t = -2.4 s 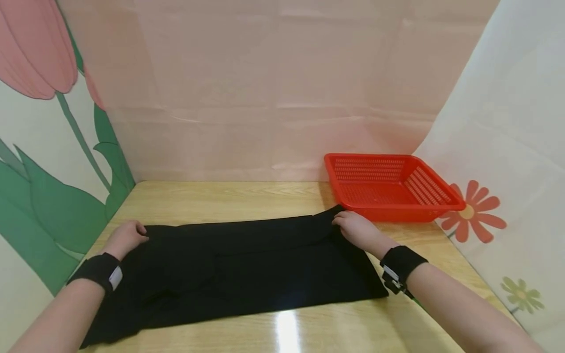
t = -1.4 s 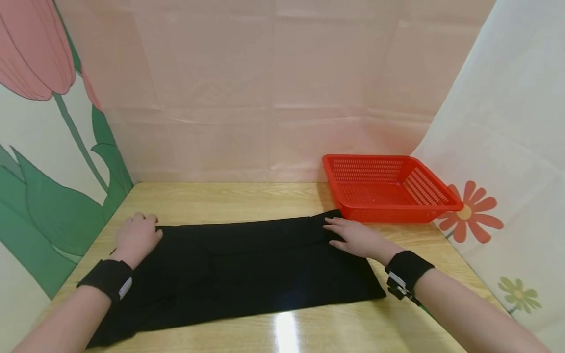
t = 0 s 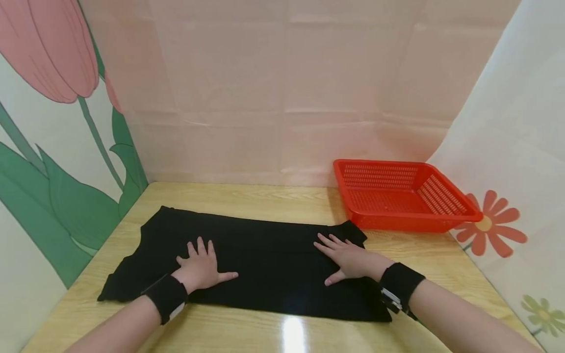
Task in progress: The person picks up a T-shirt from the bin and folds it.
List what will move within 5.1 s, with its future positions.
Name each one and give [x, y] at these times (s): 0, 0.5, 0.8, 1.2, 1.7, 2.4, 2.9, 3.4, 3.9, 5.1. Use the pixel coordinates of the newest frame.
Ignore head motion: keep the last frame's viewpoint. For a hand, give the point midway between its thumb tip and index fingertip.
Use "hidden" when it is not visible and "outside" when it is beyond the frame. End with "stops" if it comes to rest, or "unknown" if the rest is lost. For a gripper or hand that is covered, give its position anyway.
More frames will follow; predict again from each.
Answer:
black T-shirt: [256, 265] [259, 261] [258, 262] [262, 264] [262, 264] [266, 266] [270, 268] [276, 267] [279, 265] [282, 260]
left hand: [238, 259] [238, 247] [238, 243] [249, 236] [254, 248] [264, 252] [275, 257] [283, 258] [287, 246] [295, 240]
right hand: [333, 263] [332, 269] [330, 272] [309, 247] [279, 244] [289, 257] [296, 272] [299, 277] [301, 248] [307, 244]

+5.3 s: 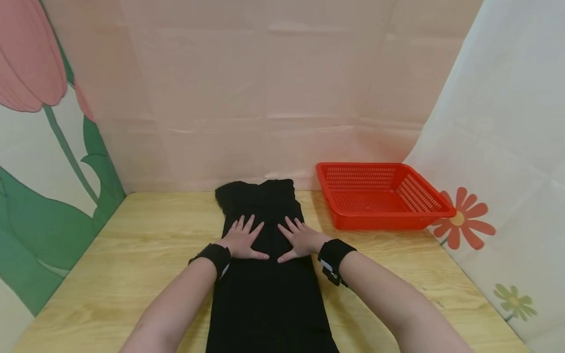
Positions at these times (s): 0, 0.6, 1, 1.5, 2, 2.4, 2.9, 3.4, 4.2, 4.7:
black T-shirt: [268, 264] [267, 258] [266, 255] [267, 250] [265, 252] [265, 255] [265, 259] [266, 254] [265, 249] [264, 249]

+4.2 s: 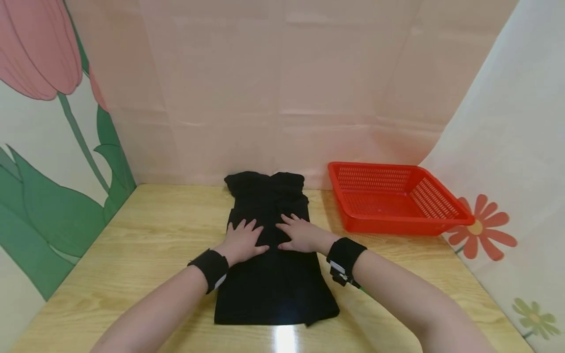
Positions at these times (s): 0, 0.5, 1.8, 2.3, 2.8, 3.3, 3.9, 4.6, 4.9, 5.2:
black T-shirt: [272, 247] [270, 247] [271, 252] [271, 256] [270, 255] [272, 261] [270, 276] [269, 265] [273, 264] [268, 259]
left hand: [280, 237] [271, 286] [243, 314] [243, 299] [239, 293] [240, 302] [226, 318] [229, 276] [227, 251] [237, 233]
right hand: [292, 236] [316, 278] [342, 303] [343, 299] [366, 295] [385, 305] [406, 322] [392, 285] [360, 244] [338, 225]

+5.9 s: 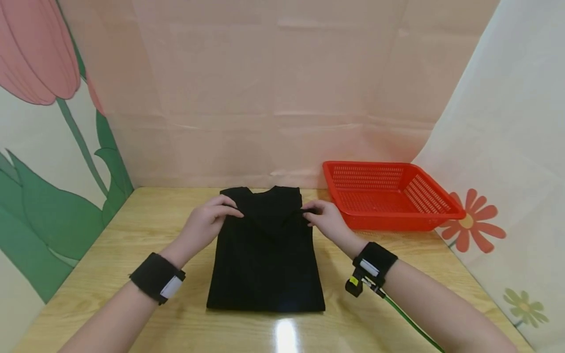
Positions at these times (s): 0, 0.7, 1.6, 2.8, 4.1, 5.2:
black T-shirt: [265, 250] [263, 248] [263, 249] [264, 248] [265, 247] [263, 229]
left hand: [250, 214] [240, 215] [260, 221] [269, 219] [249, 299] [229, 245]
right hand: [317, 213] [310, 213] [310, 216] [313, 215] [325, 300] [338, 244]

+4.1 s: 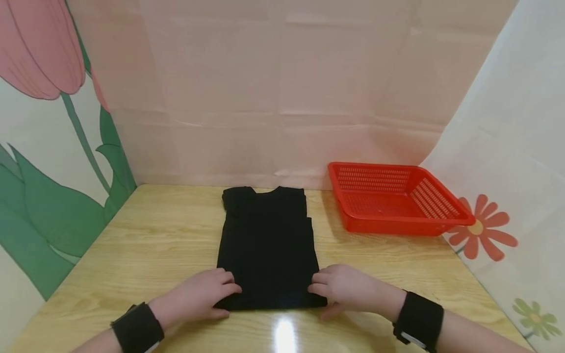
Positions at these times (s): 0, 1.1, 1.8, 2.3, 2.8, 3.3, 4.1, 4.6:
black T-shirt: [268, 249] [267, 232] [279, 250] [274, 247] [270, 246] stops
left hand: [250, 302] [231, 247] [232, 230] [237, 210] [239, 204] [241, 212] [244, 223] [271, 273]
right hand: [329, 305] [344, 249] [363, 229] [340, 208] [325, 205] [322, 215] [312, 222] [320, 277]

